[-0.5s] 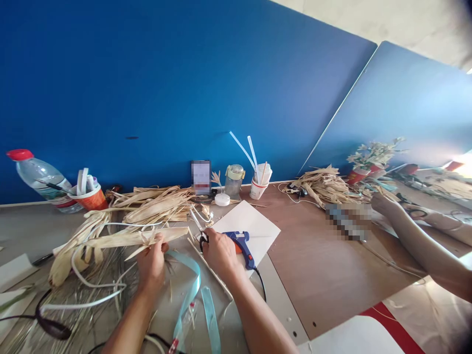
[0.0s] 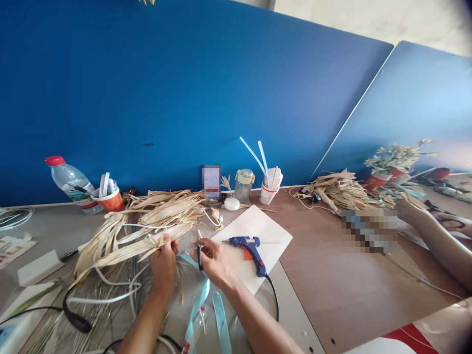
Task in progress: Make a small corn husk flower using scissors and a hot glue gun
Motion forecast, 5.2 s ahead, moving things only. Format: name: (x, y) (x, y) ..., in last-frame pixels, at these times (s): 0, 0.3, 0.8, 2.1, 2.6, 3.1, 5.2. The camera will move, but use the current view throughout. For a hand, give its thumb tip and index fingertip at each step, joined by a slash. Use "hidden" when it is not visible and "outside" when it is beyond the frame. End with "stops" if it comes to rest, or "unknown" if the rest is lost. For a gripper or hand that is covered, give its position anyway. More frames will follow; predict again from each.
black-handled scissors: (204, 243) (198, 247) (198, 246) (204, 241) (213, 232) (228, 227) (204, 251)
dried corn husk strip: (171, 234) (175, 236) (180, 234) (190, 226) (198, 237) (218, 231) (197, 224)
small corn husk flower: (156, 244) (160, 245) (165, 243) (176, 240) (182, 242) (195, 244) (165, 239)
left hand: (170, 232)/(175, 239) (174, 234)/(178, 240) (178, 234)/(180, 238) (192, 235)/(185, 240) (199, 239)/(199, 240) (203, 244)/(199, 243) (180, 234)/(180, 239)

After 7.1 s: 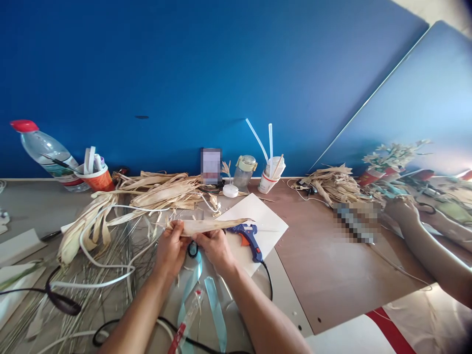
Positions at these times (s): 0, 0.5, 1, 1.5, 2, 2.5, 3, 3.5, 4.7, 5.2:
dried corn husk strip: (206, 226) (210, 218) (212, 218) (212, 219) (212, 219) (208, 218) (206, 217) (199, 212) stops
long green corn husk leaf: hidden hidden hidden hidden (330, 235) (330, 235) (330, 235) (330, 235) (330, 235) (320, 216)
left hand: (188, 218)/(184, 224) (194, 223)/(191, 222) (196, 225)/(199, 217) (193, 225)/(200, 218) (199, 230)/(202, 219) (194, 228)/(196, 216) (191, 226)/(192, 214) (187, 224)/(186, 213) stops
right hand: (193, 234)/(193, 238) (210, 219)/(211, 224) (212, 219)/(211, 226) (214, 218)/(213, 225) (210, 220)/(209, 227) (212, 220)/(213, 229) (210, 221)/(211, 231) (213, 222)/(211, 224) (282, 246)/(279, 247) (299, 240)/(298, 239)

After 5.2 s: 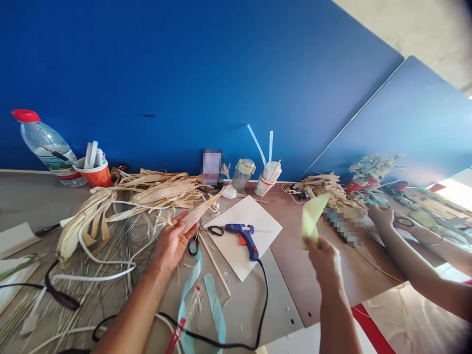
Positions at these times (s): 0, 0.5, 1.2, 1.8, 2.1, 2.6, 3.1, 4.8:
dried corn husk strip: (198, 212) (194, 202) (191, 203) (206, 212) (203, 212) (202, 210) (204, 212) (196, 206)
small corn husk flower: hidden hidden hidden (175, 222) (174, 221) (172, 223) (173, 220) (162, 219)
long green corn husk leaf: (313, 216) (185, 170) (157, 170) stops
left hand: (186, 220)/(187, 213) (180, 218)/(177, 207) (178, 215)/(177, 206) (192, 219)/(194, 210) (190, 219)/(192, 210) (188, 217)/(191, 210) (191, 220)/(193, 211) (183, 215)/(182, 206)
right hand: (293, 239)/(291, 239) (210, 194)/(209, 189) (214, 189)/(211, 186) (217, 241)/(212, 237) (216, 237)/(212, 233) (210, 240)/(209, 237) (219, 238)/(214, 233) unknown

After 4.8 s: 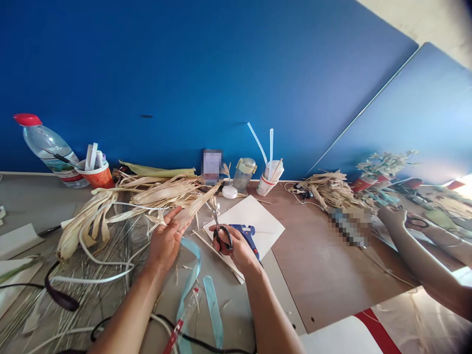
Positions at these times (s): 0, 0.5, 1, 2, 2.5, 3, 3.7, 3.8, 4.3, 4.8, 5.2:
dried corn husk strip: (195, 207) (202, 214) (202, 213) (201, 217) (200, 218) (199, 217) (194, 220) stops
left hand: (182, 217)/(181, 208) (189, 220)/(190, 210) (189, 223)/(191, 211) stops

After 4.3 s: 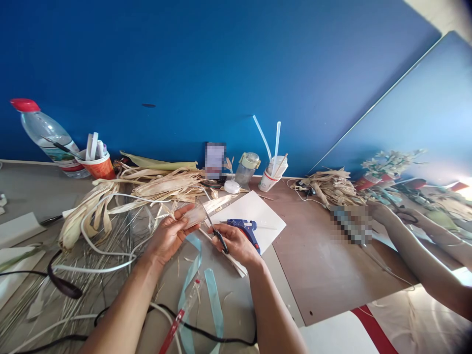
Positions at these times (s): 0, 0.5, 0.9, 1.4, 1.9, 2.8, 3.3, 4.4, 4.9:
dried corn husk strip: (195, 215) (196, 216) (195, 215) (195, 213) (197, 214) (213, 218) (212, 214) (189, 215) (191, 215)
small corn husk flower: hidden hidden hidden hidden hidden (190, 219) (187, 221) (171, 216) (173, 216)
left hand: (191, 217)/(194, 206) (192, 218)/(195, 207) (191, 217)/(194, 206) (189, 214)/(192, 204) (193, 215)/(194, 206) (207, 222)/(206, 216) (207, 224)/(204, 222) (194, 214)/(183, 223) (195, 215)/(185, 223)
right hand: (210, 237)/(206, 236) (211, 237)/(207, 236) (210, 238)/(207, 237) (215, 232)/(218, 220) (214, 230)/(214, 224) (212, 218)/(209, 220) (204, 219)/(201, 221) (217, 219)/(213, 216) (208, 234)/(209, 229)

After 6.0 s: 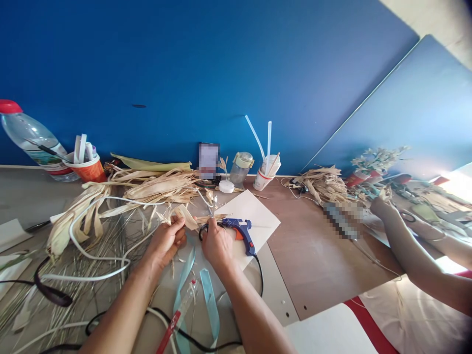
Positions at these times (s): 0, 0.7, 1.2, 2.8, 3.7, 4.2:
black-handled scissors: (209, 222) (192, 228) (193, 231) (213, 214) (212, 216) (199, 230)
dried corn husk strip: (186, 217) (184, 218) (186, 219) hidden (199, 219) (174, 212)
small corn husk flower: (167, 217) (168, 219) (168, 218) hidden (176, 219) (156, 216)
left hand: (190, 218)/(183, 222) (189, 222)/(184, 220) (188, 222)/(192, 217) unknown
right hand: (208, 235)/(207, 227) (196, 240)/(200, 233) (191, 245)/(189, 232) (204, 226)/(209, 213) (206, 223)/(210, 211) (200, 239)/(198, 231)

